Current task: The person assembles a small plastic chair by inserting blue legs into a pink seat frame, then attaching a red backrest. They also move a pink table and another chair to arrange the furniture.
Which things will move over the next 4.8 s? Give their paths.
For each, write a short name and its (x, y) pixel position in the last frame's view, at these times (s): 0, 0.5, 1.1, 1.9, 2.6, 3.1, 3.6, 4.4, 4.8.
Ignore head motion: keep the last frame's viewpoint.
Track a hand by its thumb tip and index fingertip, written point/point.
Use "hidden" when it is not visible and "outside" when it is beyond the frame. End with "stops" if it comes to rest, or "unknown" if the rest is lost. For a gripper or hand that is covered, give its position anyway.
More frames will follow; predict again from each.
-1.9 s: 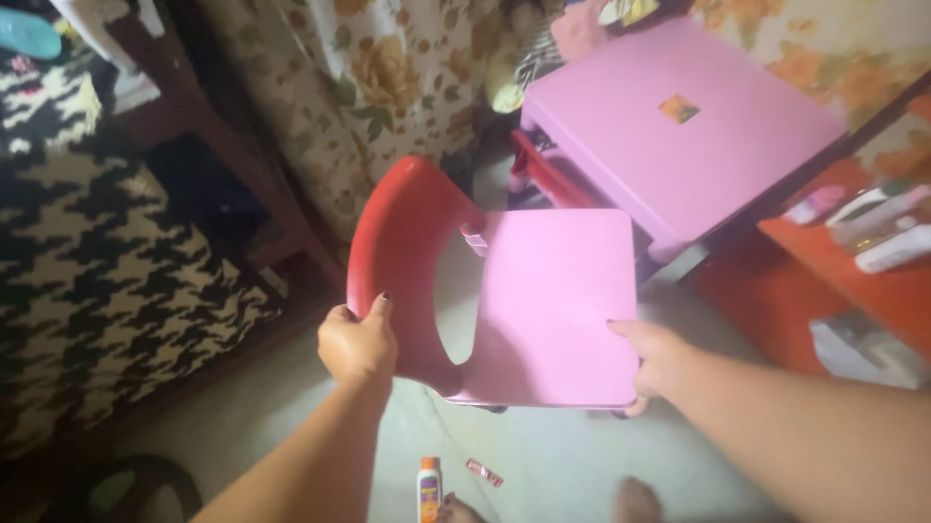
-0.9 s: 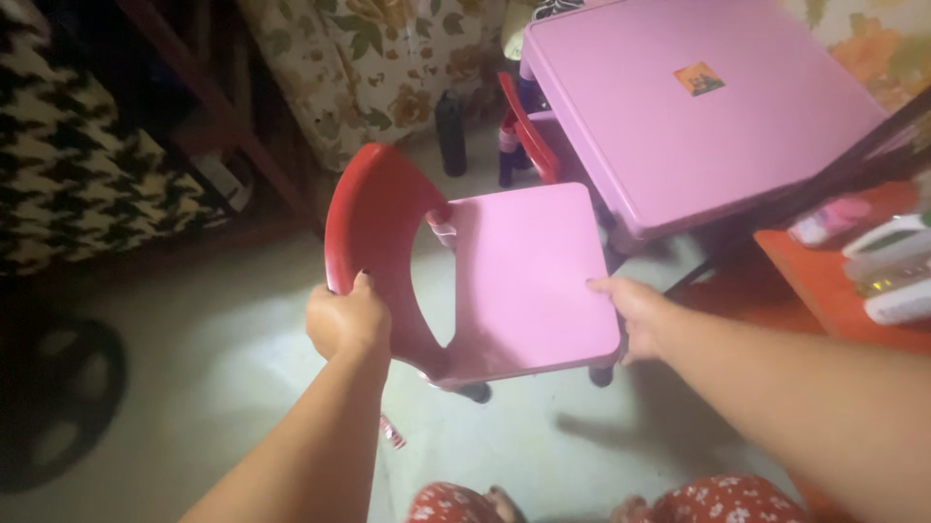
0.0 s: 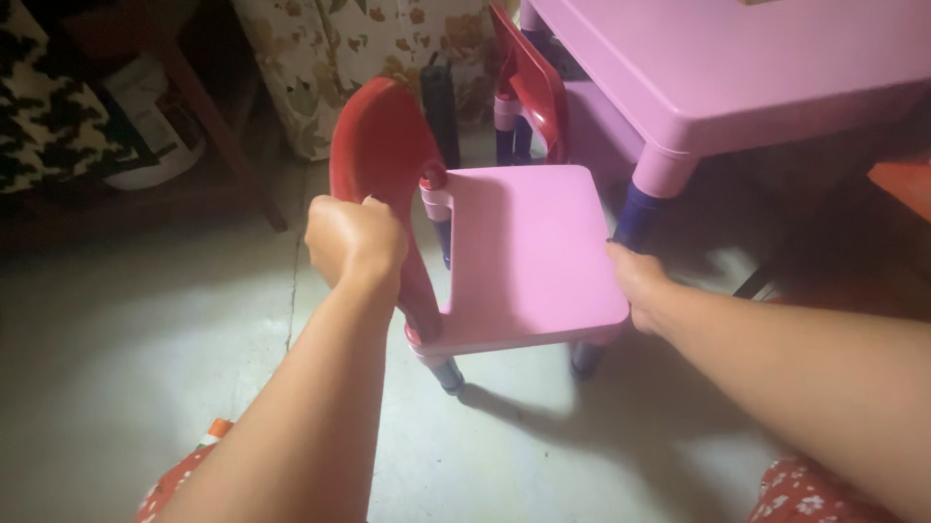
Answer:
pink plastic chair with red backrest and blue legs: (509, 259) (516, 260) (518, 262) (521, 254) (513, 256) (546, 242) (514, 295) (468, 305) (466, 307)
left hand: (374, 201)/(354, 215) (383, 213)/(368, 232) (388, 214)/(375, 225) (434, 260)/(432, 265) (397, 143)/(390, 154) (542, 253)/(519, 173) (493, 266)/(487, 268) (567, 297)/(564, 255) (567, 313)/(562, 259)
right hand: (607, 243)/(593, 259) (616, 240)/(604, 256) (619, 256)/(609, 270) (621, 280)/(619, 282) (625, 216)/(620, 215) (612, 207)/(603, 213) (574, 314)/(587, 305) (580, 354)/(601, 331) (582, 356)/(587, 334)

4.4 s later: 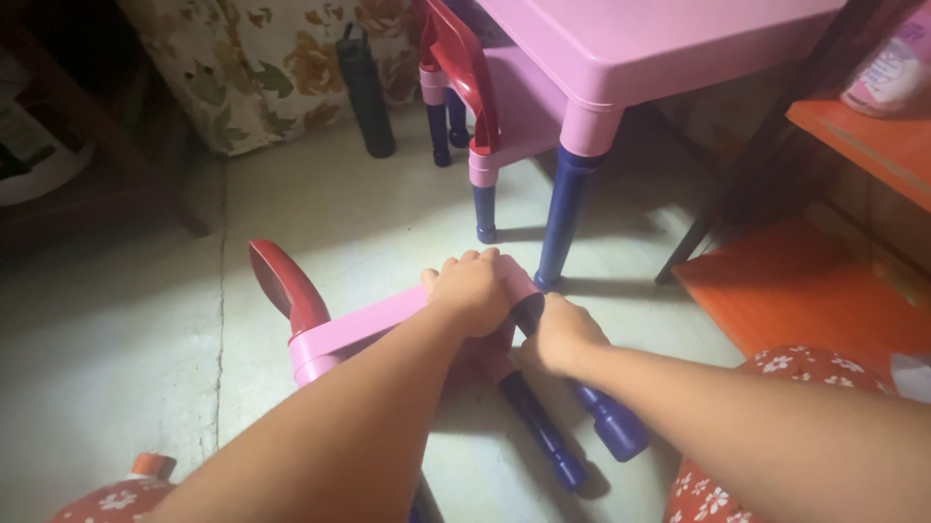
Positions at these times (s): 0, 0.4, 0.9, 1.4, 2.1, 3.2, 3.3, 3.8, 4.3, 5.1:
pink plastic chair with red backrest and blue legs: (396, 320) (394, 322) (435, 326) (412, 317) (412, 307) (407, 288) (412, 299) (415, 305) (383, 278) (448, 313)
left hand: (502, 297)/(495, 252) (503, 314)/(493, 257) (397, 292)/(363, 243) (347, 306)/(357, 330) (364, 309)/(368, 333) (360, 300)/(364, 318) (359, 297)/(358, 315) (345, 313)/(344, 324) (304, 317)/(314, 328) (429, 285)/(431, 259)
right hand: (520, 357)/(541, 329) (522, 359)/(527, 334) (517, 338)/(529, 320) (508, 303)/(518, 294) (332, 437)/(372, 380) (388, 335)/(402, 338) (468, 281)/(480, 269) (510, 296)/(516, 306) (419, 314)/(431, 282) (355, 430)/(367, 388)

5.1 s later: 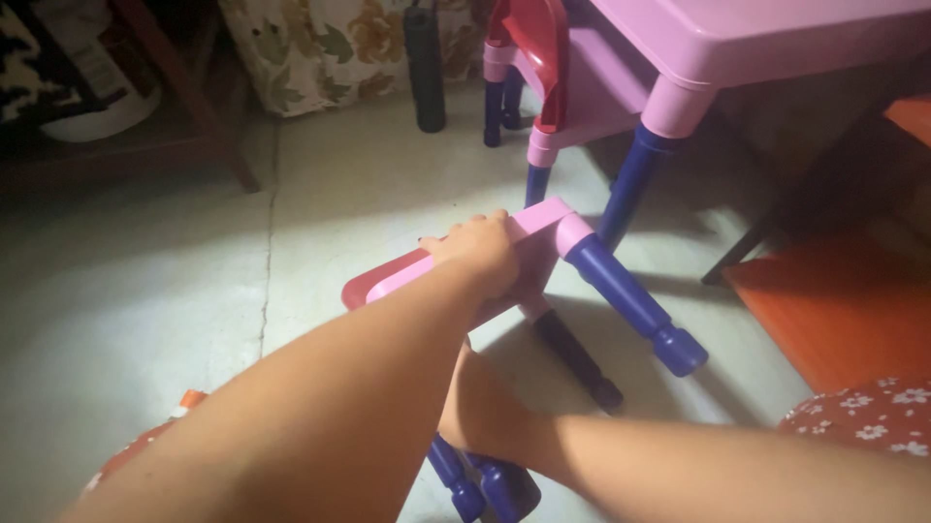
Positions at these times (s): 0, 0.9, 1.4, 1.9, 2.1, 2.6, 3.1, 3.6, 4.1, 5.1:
pink plastic chair with red backrest and blue legs: (516, 283) (505, 278) (504, 275) (462, 277) (439, 281) (460, 251) (456, 311) (460, 302) (454, 305) (449, 312)
left hand: (498, 254)/(500, 229) (487, 261)/(497, 236) (478, 272)/(490, 243) (424, 247)/(421, 220) (395, 262)/(381, 223) (380, 211)/(359, 188) (479, 238)/(461, 214) (447, 234)/(445, 200) (454, 245)/(446, 202) (468, 238)/(454, 203)
right hand: (415, 385)/(428, 348) (611, 313)/(613, 284) (588, 326)/(587, 299) (542, 297)/(532, 278) (506, 315)/(500, 283) (469, 354)/(482, 309) (422, 446)/(441, 388) (550, 244)/(557, 198) (588, 270)/(581, 242) (564, 291)/(567, 292)

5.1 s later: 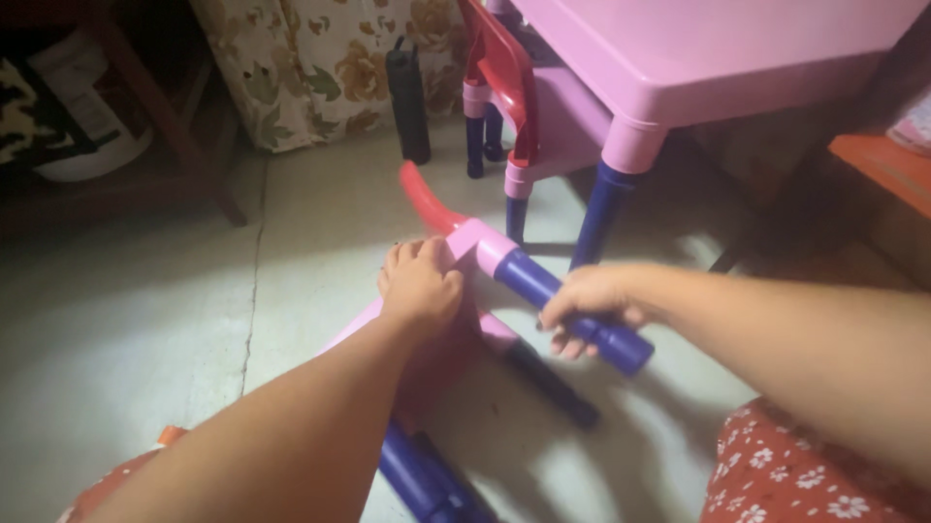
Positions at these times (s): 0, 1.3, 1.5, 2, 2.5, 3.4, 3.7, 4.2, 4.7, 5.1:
pink plastic chair with red backrest and blue legs: (433, 349) (375, 256) (377, 283) (378, 274) (363, 257) (380, 271) (380, 260) (378, 265) (380, 266) (387, 266)
left hand: (451, 275)/(437, 241) (473, 273)/(453, 245) (475, 338)/(455, 301) (402, 366)/(394, 328) (330, 315)/(318, 317) (311, 359)/(301, 367) (311, 352)/(298, 361) (321, 363)/(322, 381) (329, 351)/(334, 386) (338, 353)/(321, 372)
right hand: (545, 325)/(549, 326) (500, 391)/(500, 352) (505, 382)/(492, 369) (530, 249)/(551, 215) (499, 158)/(489, 126) (526, 256)/(522, 241) (511, 252)/(513, 232) (513, 250)/(518, 258) (502, 274)/(507, 258) (505, 270)/(511, 264)

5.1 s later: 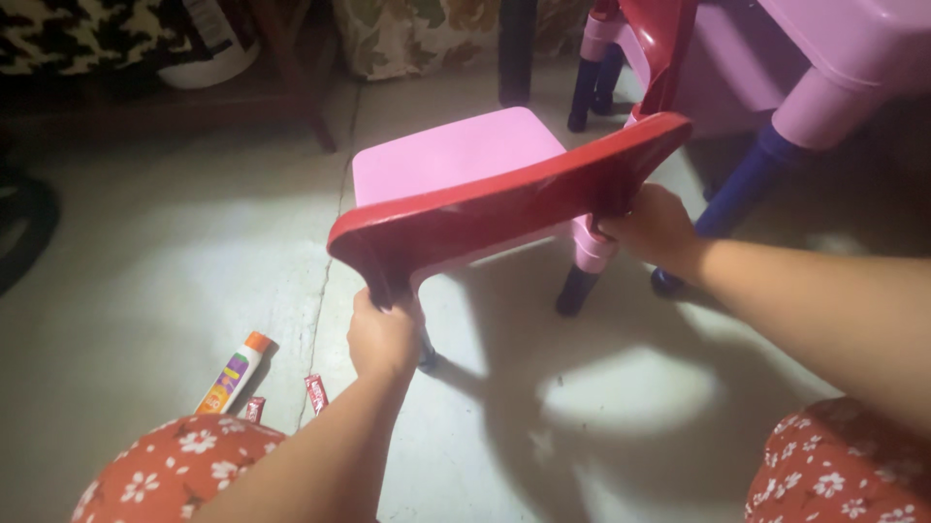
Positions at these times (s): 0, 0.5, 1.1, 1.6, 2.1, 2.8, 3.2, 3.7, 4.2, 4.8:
pink plastic chair with red backrest and blue legs: (468, 196) (466, 186) (497, 184) (479, 179) (463, 203) (453, 218) (453, 222) (455, 230) stops
left hand: (407, 278)/(386, 293) (392, 266)/(381, 280) (382, 216)/(384, 217) (384, 162)/(425, 169) (389, 231)/(385, 222) (460, 311)/(438, 311) (454, 314)/(428, 308) (465, 350)/(435, 331) (468, 314)/(418, 310) (458, 313)/(430, 290)
right hand: (596, 223)/(603, 217) (591, 223)/(591, 212) (558, 278)/(571, 282) (520, 288)/(522, 283) (535, 264)/(548, 276) (478, 317)/(475, 325) (474, 313)/(472, 325) (475, 322)/(468, 332) (476, 324)/(472, 332) (531, 291)/(534, 299)

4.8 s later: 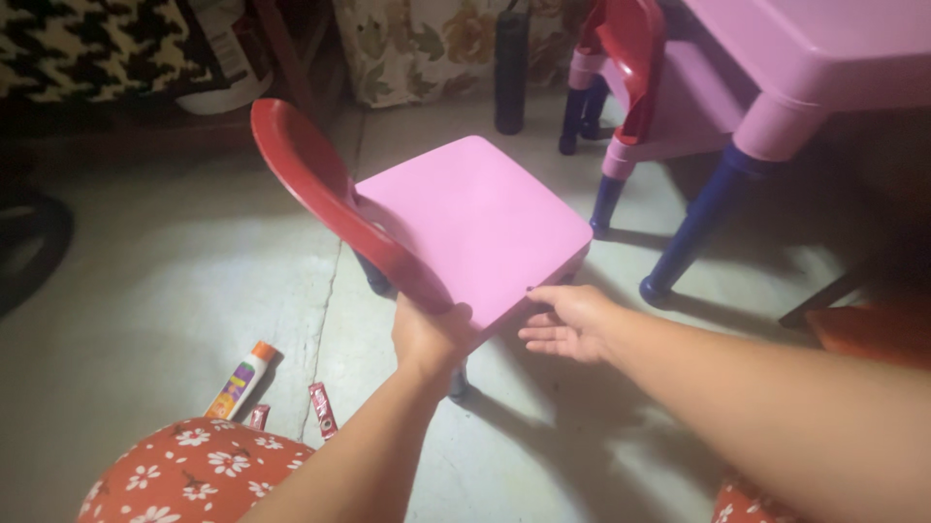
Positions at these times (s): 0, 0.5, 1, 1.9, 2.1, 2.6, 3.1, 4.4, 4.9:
pink plastic chair with red backrest and blue legs: (463, 232) (527, 221) (533, 205) (504, 126) (511, 162) (546, 229) (584, 285) (672, 318) (685, 319)
left hand: (462, 309)/(437, 289) (520, 273)/(489, 266) (527, 265)/(500, 258) (477, 173)/(472, 171) (486, 202)/(481, 190) (502, 299)/(494, 293) (494, 342)/(488, 334) outside/(782, 464) (637, 458)/(638, 419)
right hand: (531, 293)/(534, 302) (592, 290)/(593, 303) (635, 298)/(640, 313) (674, 321)/(670, 335) (669, 321)/(671, 335) (672, 304)/(679, 320) (705, 304)/(681, 319) (825, 377)/(795, 382) (856, 406)/(798, 433)

